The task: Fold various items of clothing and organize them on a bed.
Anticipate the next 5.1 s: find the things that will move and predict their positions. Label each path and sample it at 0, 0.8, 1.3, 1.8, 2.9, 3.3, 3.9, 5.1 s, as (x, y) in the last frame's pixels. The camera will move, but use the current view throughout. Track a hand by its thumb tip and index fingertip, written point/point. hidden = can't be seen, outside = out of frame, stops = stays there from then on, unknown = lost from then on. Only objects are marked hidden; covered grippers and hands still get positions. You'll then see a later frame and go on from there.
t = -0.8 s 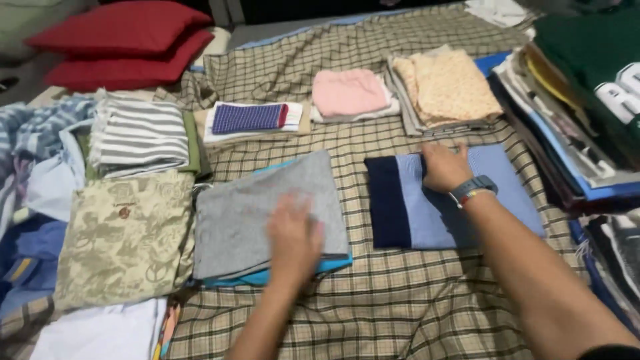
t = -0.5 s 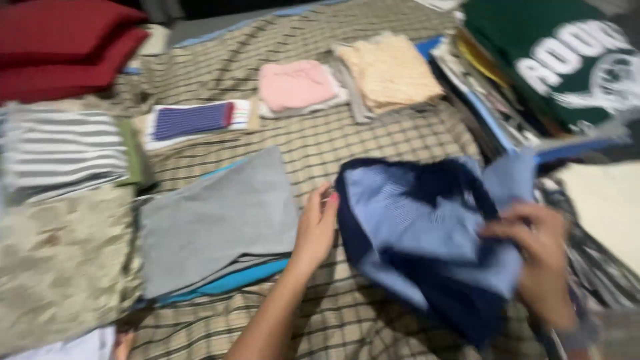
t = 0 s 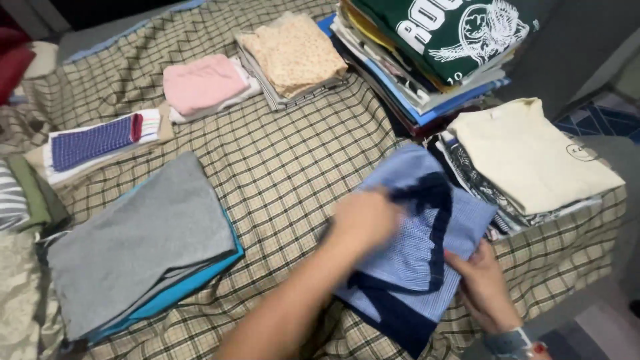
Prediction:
light blue and navy shorts: (412, 245) (275, 209) (278, 204) (265, 214) (261, 215) (313, 183) stops
folded grey and turquoise shorts stack: (142, 250) (142, 250) (142, 250) (142, 250) (142, 250) (142, 250) (137, 248) (318, 179)
left hand: (405, 215)/(379, 202) (191, 241)/(192, 227) (196, 213)/(146, 192) (267, 157)/(307, 154) (208, 212)/(158, 201) (246, 189)/(222, 168) (92, 253)/(59, 278) (255, 177)/(222, 182)
right hand: (448, 249)/(454, 226) (333, 173)/(341, 140) (380, 151)/(372, 127) (345, 176)/(340, 152) (287, 154)/(301, 151) (351, 120)/(363, 116) (165, 208)/(179, 199) (357, 151)/(367, 139)

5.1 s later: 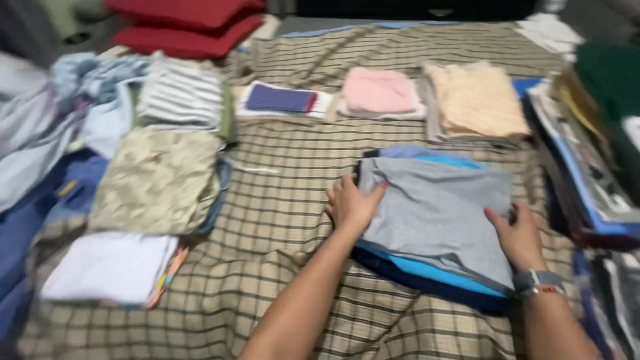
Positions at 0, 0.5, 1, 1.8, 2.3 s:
light blue and navy shorts: (425, 278) (381, 293) (380, 302) (340, 217) (277, 58)
folded grey and turquoise shorts stack: (438, 218) (419, 230) (412, 240) (351, 156) (281, 14)
left hand: (384, 187)/(352, 177) (360, 215)/(362, 214) (347, 229)/(349, 230) (264, 130)/(279, 135) outside
right hand: (488, 211)/(504, 205) (475, 221)/(466, 213) (485, 230)/(475, 216) (414, 156)/(408, 152) (346, 24)/(350, 27)

